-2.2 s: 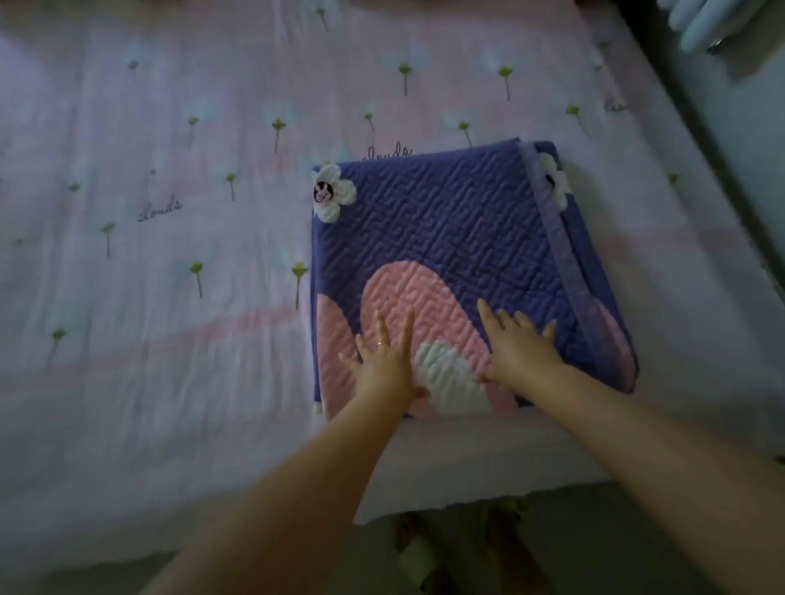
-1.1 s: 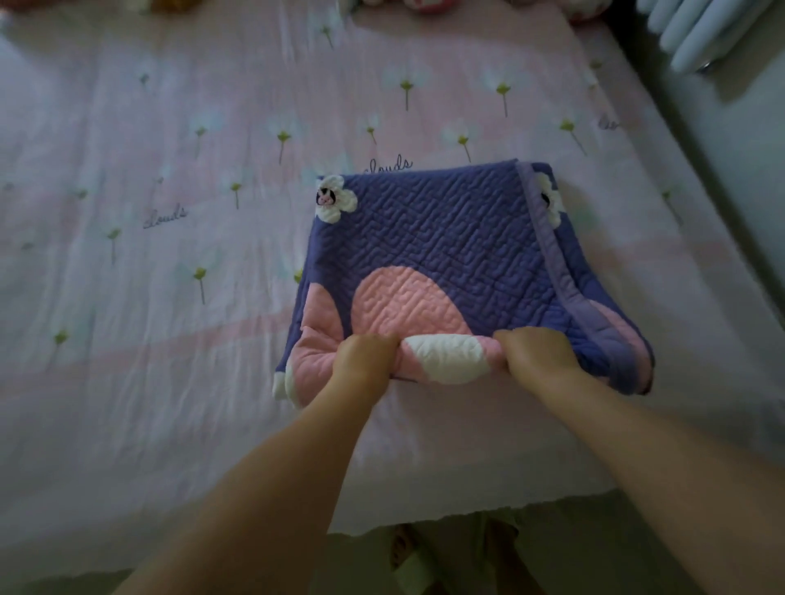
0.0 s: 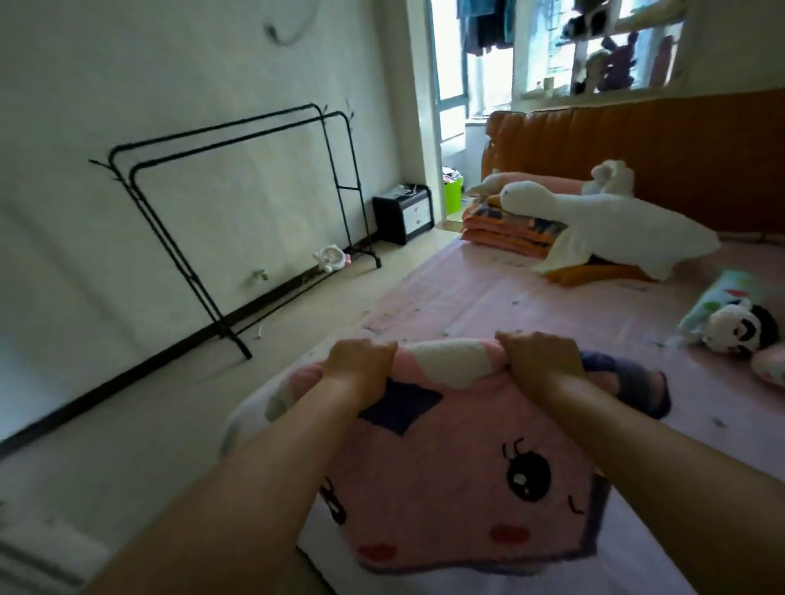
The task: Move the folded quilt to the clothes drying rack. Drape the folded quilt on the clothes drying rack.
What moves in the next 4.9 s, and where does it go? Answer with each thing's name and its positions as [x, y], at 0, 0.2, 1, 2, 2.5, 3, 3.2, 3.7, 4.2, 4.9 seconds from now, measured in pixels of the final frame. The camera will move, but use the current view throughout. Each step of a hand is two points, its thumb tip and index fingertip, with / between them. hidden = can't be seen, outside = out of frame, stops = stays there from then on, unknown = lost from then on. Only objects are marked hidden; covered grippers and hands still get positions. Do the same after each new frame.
purple and pink patterned quilt: [456, 448] [376, 415] [132, 345] [95, 257] [107, 237] [155, 219] [185, 206] [209, 163] [221, 148] [225, 141]
left hand: [384, 368]/[389, 358] [294, 354]/[303, 344] [44, 303]/[53, 293] [30, 217]/[35, 212] [57, 198]/[63, 194] [110, 175]/[115, 172] [143, 164]/[146, 162] [174, 126]/[175, 123] [180, 104]/[180, 100] [188, 113]/[189, 112]
right hand: [500, 337]/[495, 338] [412, 321]/[411, 324] [150, 267]/[151, 269] [105, 200]/[106, 200] [116, 190]/[118, 190] [162, 167]/[164, 167] [189, 154]/[191, 155] [217, 117]/[217, 117] [219, 92]/[220, 93] [224, 99]/[223, 99]

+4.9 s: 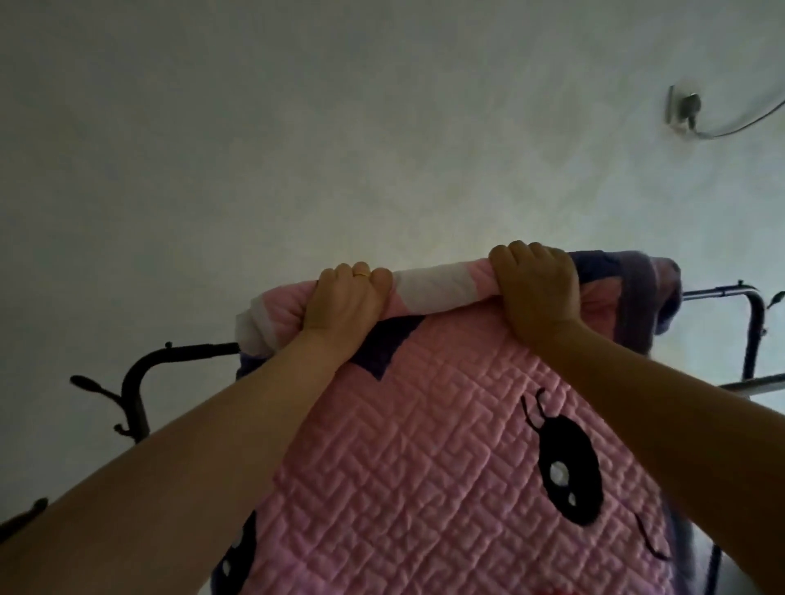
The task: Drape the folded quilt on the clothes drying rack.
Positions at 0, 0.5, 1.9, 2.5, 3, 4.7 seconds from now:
purple and pink patterned quilt: [456, 436] [458, 484] [471, 568] [482, 579] [506, 583] outside
left hand: [360, 302]/[366, 299] [361, 362]/[360, 336] [324, 531]/[306, 470] outside outside outside
right hand: [514, 272]/[509, 269] [483, 333]/[479, 328] [449, 412]/[454, 407] [454, 409]/[458, 407] [551, 507]/[535, 456] outside

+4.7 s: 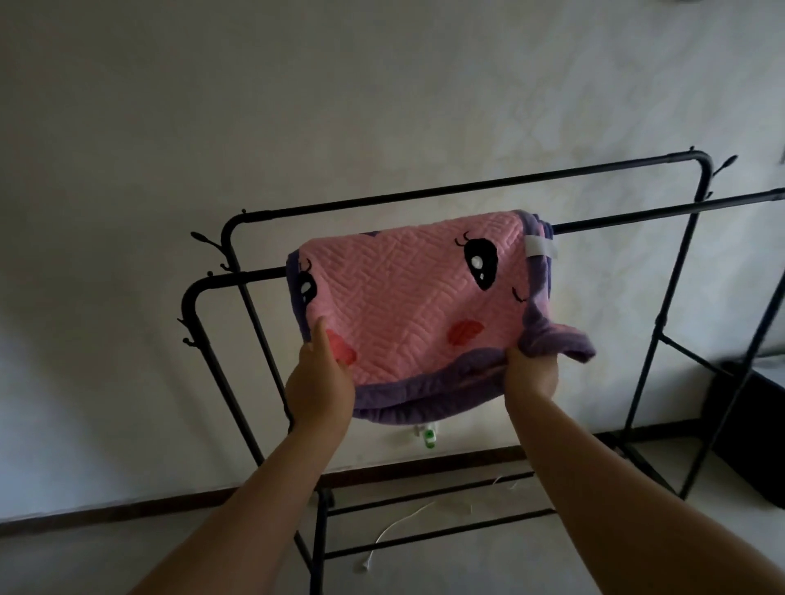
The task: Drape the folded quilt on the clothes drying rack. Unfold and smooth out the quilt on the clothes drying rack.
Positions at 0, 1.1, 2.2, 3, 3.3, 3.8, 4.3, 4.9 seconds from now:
purple and pink patterned quilt: [427, 317] [418, 277] [404, 267] [420, 255] [420, 273] [423, 294] [428, 301] [428, 302]
left hand: [337, 356]/[315, 313] [424, 266]/[407, 259] [351, 292]/[339, 266] [352, 277]/[346, 244] [352, 270]/[345, 244] [344, 261]/[347, 247] [348, 267]/[348, 258] [356, 292]/[359, 284]
right hand: [516, 351]/[522, 341] [410, 313]/[439, 250] [418, 177]/[411, 172] [403, 195]/[390, 167] [396, 242]/[400, 222] [425, 241]/[424, 237] [430, 244]/[430, 242] [443, 245]/[444, 247]

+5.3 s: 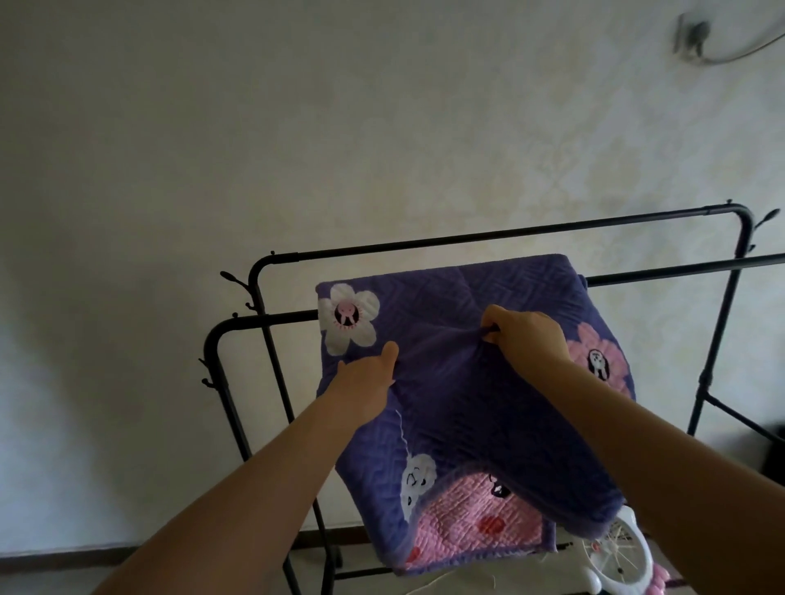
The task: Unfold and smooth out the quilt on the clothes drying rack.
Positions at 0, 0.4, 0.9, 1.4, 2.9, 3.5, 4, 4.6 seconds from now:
purple and pink patterned quilt: [469, 399] [474, 434] [459, 425] [459, 425] [592, 335] [565, 343] [566, 339] [558, 327]
left hand: [388, 379]/[392, 349] [394, 419]/[407, 410] [412, 426]/[407, 376] [428, 403]/[420, 356] [559, 306]/[553, 316] [522, 307]/[545, 279] [497, 309]/[518, 263] [463, 290]/[449, 280]
right hand: [486, 326]/[489, 327] [495, 364]/[491, 368] [463, 398]/[460, 361] [478, 385]/[477, 346] [589, 302]/[589, 308] [556, 302]/[556, 301] [575, 281]/[567, 287] [589, 272]/[596, 254]

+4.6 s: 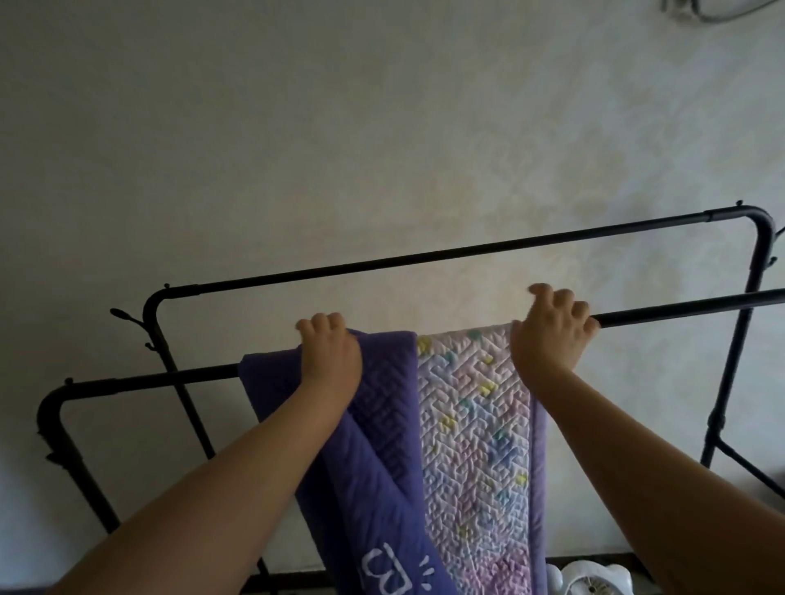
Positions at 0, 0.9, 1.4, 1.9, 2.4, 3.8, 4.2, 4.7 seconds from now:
purple and pink patterned quilt: [411, 448] [394, 446] [554, 435] [669, 413] [635, 432] outside outside outside
left hand: [347, 348]/[335, 333] [408, 336]/[404, 337] [430, 315]/[421, 314] [433, 318]/[422, 315] [503, 327]/[499, 305] [754, 299]/[739, 292] [680, 298]/[672, 301] [508, 320]/[505, 326]
right hand: [521, 319]/[532, 294] [422, 336]/[435, 335] [541, 312]/[559, 312] [663, 284]/[682, 289] [554, 331]/[548, 311] outside outside outside

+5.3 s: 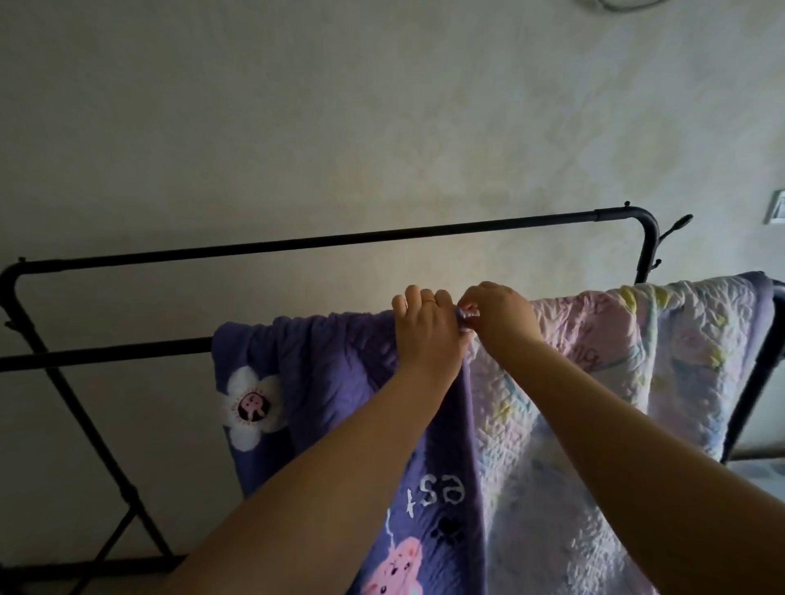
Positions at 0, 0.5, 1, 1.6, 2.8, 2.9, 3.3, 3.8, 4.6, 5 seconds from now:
purple and pink patterned quilt: [497, 436] [502, 431] [420, 444] [366, 455] [159, 458] [159, 458] [179, 463] [211, 475] [176, 467] [163, 478]
left hand: [469, 319]/[440, 312] [367, 318]/[376, 318] [196, 332]/[208, 323] [269, 329]/[281, 314] outside outside [88, 327]/[103, 328] [174, 335]/[175, 335] [47, 343]/[50, 343] [107, 342]/[112, 345]
right hand: [470, 313]/[461, 305] [469, 300]/[468, 305] [437, 306]/[431, 292] [288, 333]/[296, 324] [265, 322]/[259, 314] [262, 322]/[258, 313] [253, 313]/[251, 305] [225, 333]/[226, 329] [223, 331]/[215, 331] [193, 334]/[205, 331]

